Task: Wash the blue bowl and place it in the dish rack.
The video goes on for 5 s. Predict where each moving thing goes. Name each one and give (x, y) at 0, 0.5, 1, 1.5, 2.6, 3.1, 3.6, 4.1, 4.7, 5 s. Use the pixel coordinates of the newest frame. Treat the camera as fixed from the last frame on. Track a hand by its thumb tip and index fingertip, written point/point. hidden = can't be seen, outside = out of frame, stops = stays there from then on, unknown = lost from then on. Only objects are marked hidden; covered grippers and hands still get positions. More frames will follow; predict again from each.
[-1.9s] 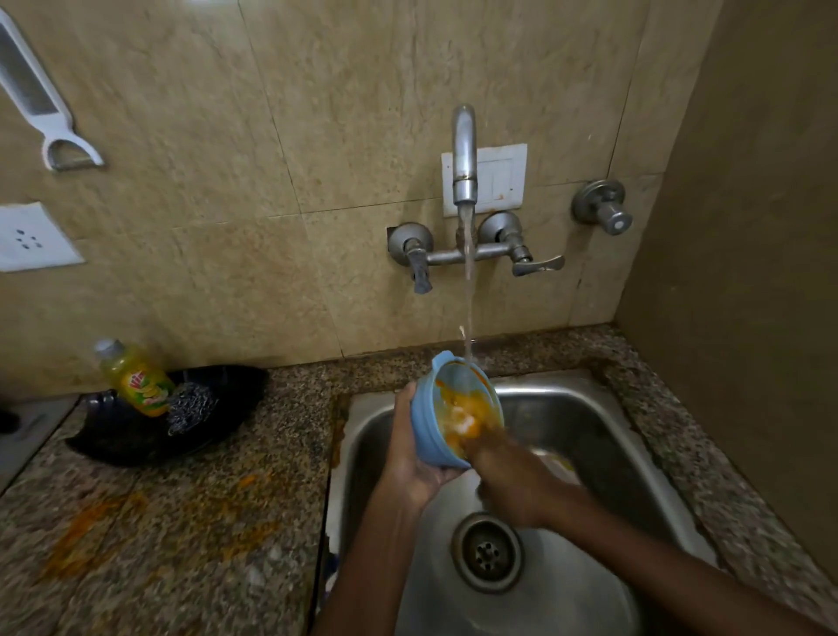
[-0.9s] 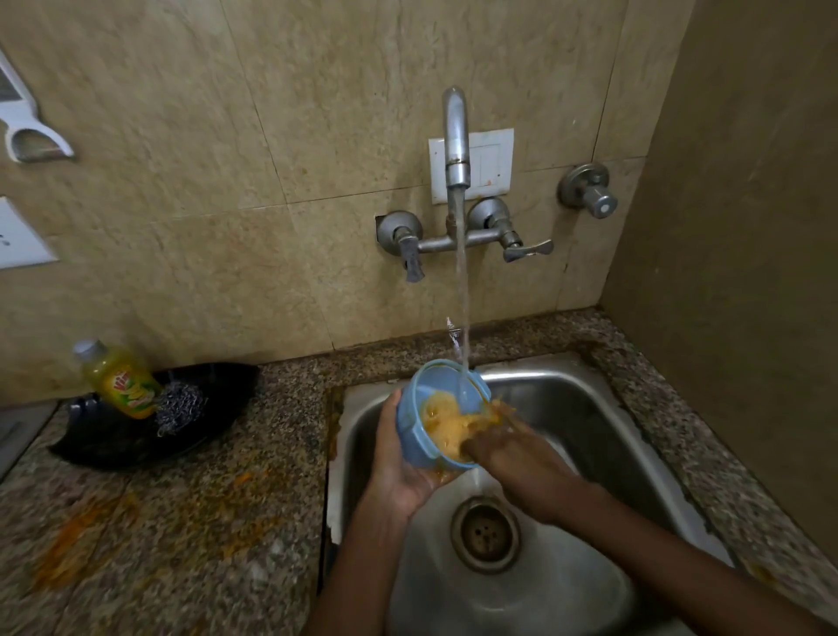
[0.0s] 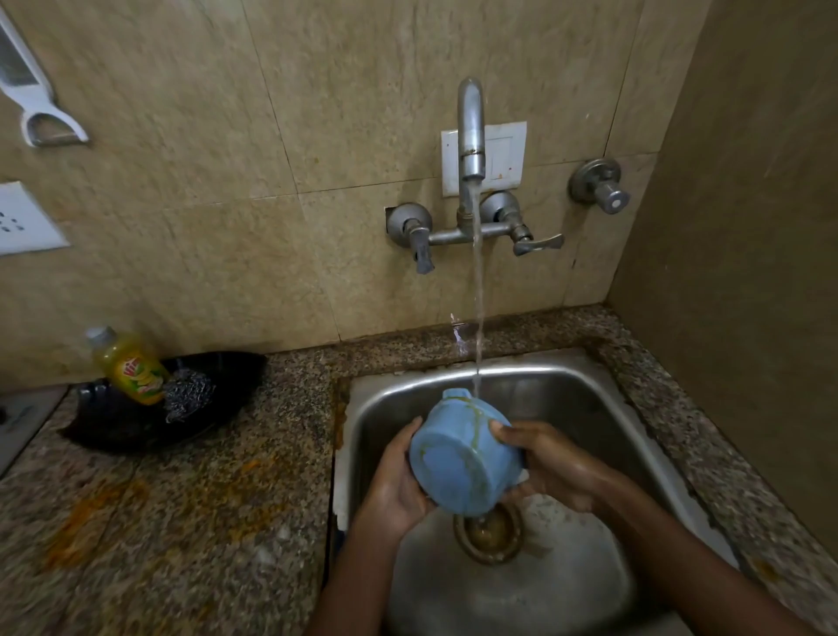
blue plastic bowl: (465, 452) (480, 407) (467, 402) (474, 381) (460, 401) (461, 370) (460, 357) (455, 352) (463, 366) (463, 366)
left hand: (423, 419)/(456, 434) (452, 364)/(457, 389) (432, 356)/(454, 376) (425, 343)/(447, 365) (427, 333)/(453, 358) (417, 361)/(450, 354) (423, 362)/(450, 367) (410, 325)/(462, 351) (424, 342)/(450, 357) (426, 346)/(460, 359)
right hand: (487, 426)/(475, 435) (483, 349)/(471, 363) (452, 351)/(455, 348) (482, 332)/(474, 360) (453, 344)/(452, 338) (497, 341)/(474, 339) (475, 324)/(462, 319) (467, 406)/(444, 385) (433, 403)/(428, 392) (441, 405)/(436, 399)

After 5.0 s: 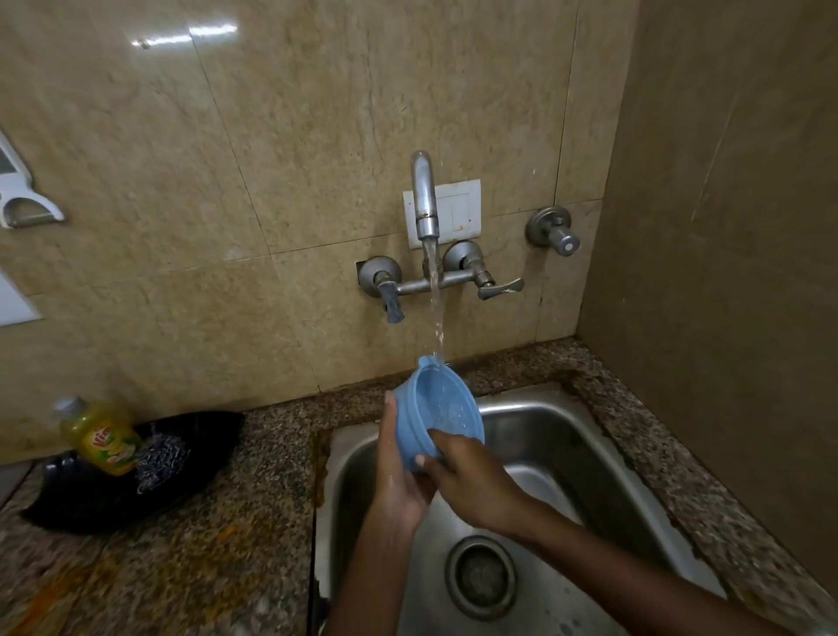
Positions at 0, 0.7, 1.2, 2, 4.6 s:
blue plastic bowl: (437, 412) (435, 437) (442, 434) (467, 412) (457, 435)
left hand: (399, 395)/(435, 404) (429, 399)/(415, 402) (402, 398)/(439, 420) (394, 431)/(424, 433) (419, 358)/(431, 383)
right hand: (417, 454)/(412, 448) (463, 510)/(434, 468) (430, 499)/(416, 470) (479, 451)/(458, 436) (443, 362)/(444, 384)

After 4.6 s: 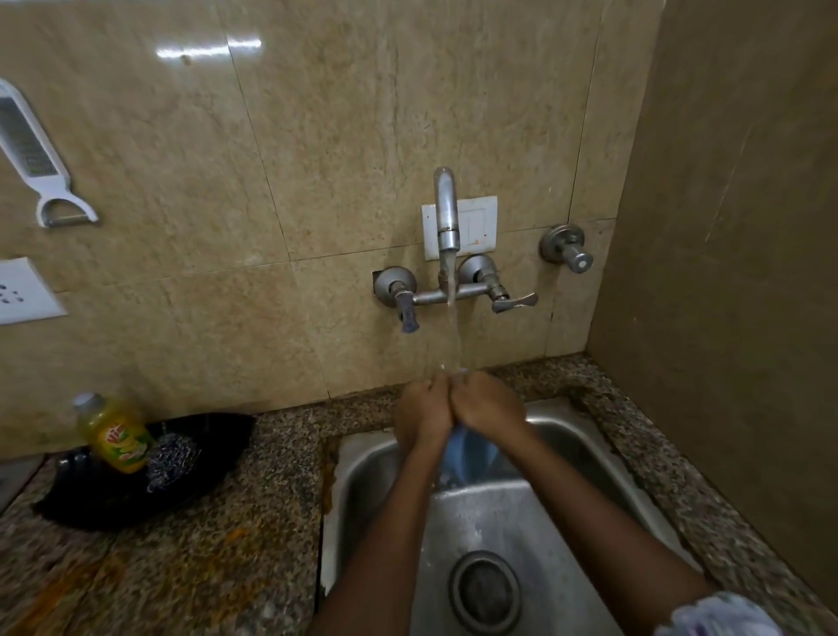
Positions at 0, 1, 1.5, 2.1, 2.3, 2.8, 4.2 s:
blue plastic bowl: (467, 446) (448, 443) (463, 538) (468, 529) (460, 511) (372, 479) outside
left hand: (433, 368)/(443, 393) (403, 398)/(421, 406) (431, 474)/(444, 501) (421, 486)/(444, 500) (431, 483)/(449, 504) (397, 508)/(317, 476) outside
right hand: (456, 373)/(456, 395) (442, 382)/(442, 401) (486, 293)/(505, 304) (488, 369)/(504, 353) (472, 453)/(476, 465) (375, 450)/(394, 433) outside

